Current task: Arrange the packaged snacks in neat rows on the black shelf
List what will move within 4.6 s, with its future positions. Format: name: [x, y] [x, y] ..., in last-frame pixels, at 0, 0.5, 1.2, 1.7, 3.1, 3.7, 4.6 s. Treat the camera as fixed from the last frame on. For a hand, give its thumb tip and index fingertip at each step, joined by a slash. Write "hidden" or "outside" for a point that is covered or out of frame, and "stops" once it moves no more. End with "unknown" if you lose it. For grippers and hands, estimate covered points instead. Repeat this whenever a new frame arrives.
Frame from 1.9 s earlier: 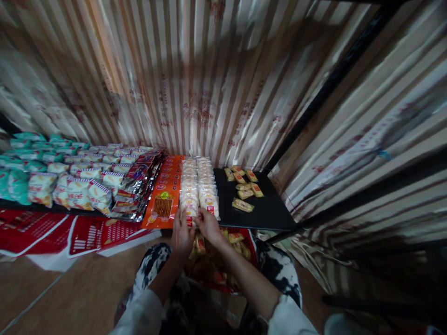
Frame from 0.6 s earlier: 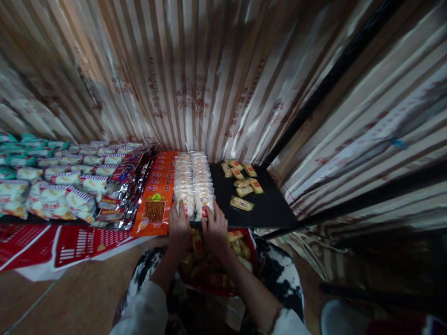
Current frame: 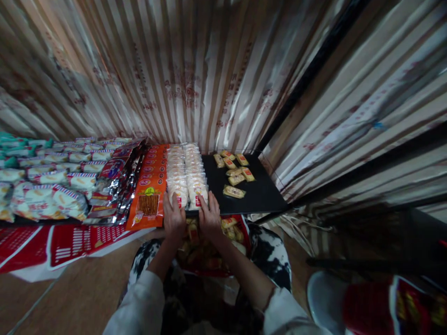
round rice cracker packet with red label: hidden hidden hidden [216, 252] [200, 206] [200, 200] [200, 200]
left hand: [183, 206]/[176, 194] [204, 240]/[209, 233] [214, 258]/[220, 253] [209, 253]/[211, 245] [197, 220]/[201, 208] [198, 215]/[200, 203] [214, 256]/[220, 249]
right hand: [203, 209]/[200, 196] [234, 245]/[232, 240] [241, 251]/[237, 247] [224, 241]/[221, 232] [207, 202]/[206, 199] [208, 199]/[209, 192] [240, 271]/[233, 267]

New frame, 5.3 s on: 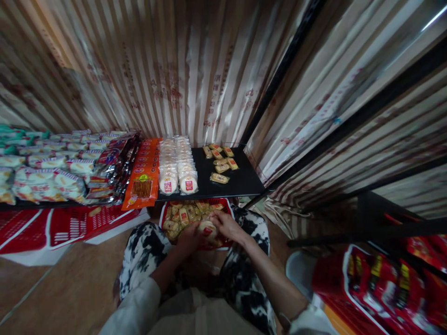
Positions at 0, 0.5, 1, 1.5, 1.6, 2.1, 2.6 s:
round rice cracker packet with red label: [208, 230] [192, 210] [173, 193] [170, 188] stops
left hand: [201, 230]/[205, 227] [186, 212]/[185, 205] [175, 197]/[164, 186] [171, 191]/[163, 180] stops
right hand: [211, 219]/[209, 219] [197, 207]/[198, 202] [178, 191]/[177, 186] [190, 186]/[193, 176] stops

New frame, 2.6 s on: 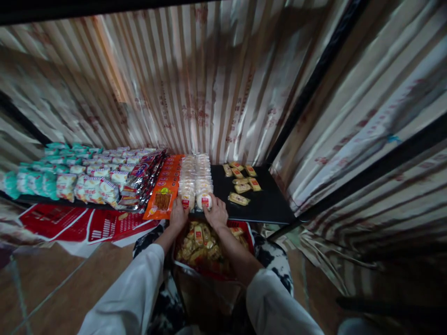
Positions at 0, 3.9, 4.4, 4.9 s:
right hand: [205, 206]/[210, 196] [222, 177]/[216, 177] [223, 174]/[220, 174] [200, 153]/[198, 153]

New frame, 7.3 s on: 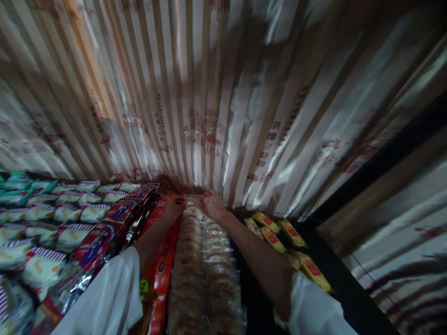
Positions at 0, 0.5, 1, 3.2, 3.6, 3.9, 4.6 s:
left hand: [184, 205]/[186, 203] [183, 212]/[181, 214] [183, 210]/[182, 212] unknown
right hand: [197, 203]/[199, 204] [198, 202]/[199, 204] [197, 210]/[198, 211] [194, 225]/[195, 224] [194, 220]/[194, 219] [193, 227]/[195, 227] [197, 231]/[197, 233]

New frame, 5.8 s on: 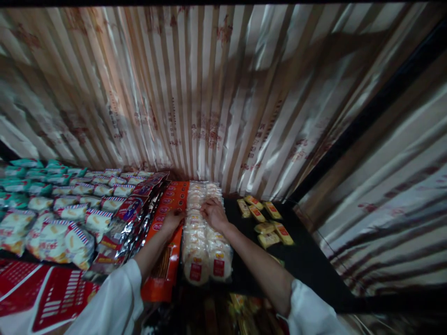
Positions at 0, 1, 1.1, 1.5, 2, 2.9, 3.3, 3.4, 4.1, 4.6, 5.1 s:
left hand: [189, 211]/[185, 215] [186, 215]/[184, 216] [187, 220]/[185, 222] [190, 222]/[188, 224] [186, 221]/[183, 222] [189, 228]/[184, 231] [186, 237]/[181, 240] [186, 240]/[181, 242] [183, 239]/[180, 242] [183, 252]/[181, 257] [180, 252]/[180, 257]
right hand: [202, 212]/[201, 213] [200, 214]/[200, 216] [200, 214]/[200, 216] [199, 218]/[198, 218] [200, 221]/[200, 223] [201, 229]/[201, 228] [202, 227]/[200, 229] [202, 227]/[200, 228] [201, 234]/[199, 237] [200, 235]/[199, 237] [198, 256]/[200, 251]

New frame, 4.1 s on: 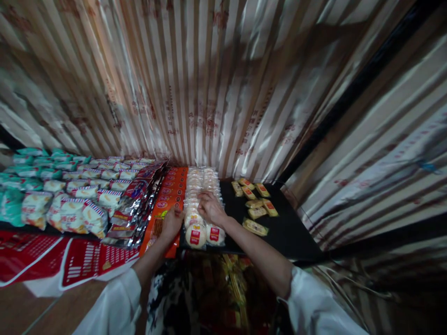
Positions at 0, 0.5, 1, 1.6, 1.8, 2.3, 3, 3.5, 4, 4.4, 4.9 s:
left hand: [185, 212]/[182, 215] [185, 223]/[184, 226] [183, 222]/[183, 226] [193, 225]/[195, 227] [196, 207]/[198, 207] [207, 177]/[210, 175] [207, 169]/[207, 170] [204, 169]/[205, 170] [203, 168]/[204, 169] [202, 168]/[203, 169] [208, 171]/[207, 171]
right hand: [200, 208]/[199, 210] [200, 209]/[199, 211] [198, 224]/[200, 220] [202, 220]/[200, 218] [219, 193]/[214, 192] [219, 169]/[217, 168] [218, 167]/[216, 167] [217, 171]/[215, 172] stops

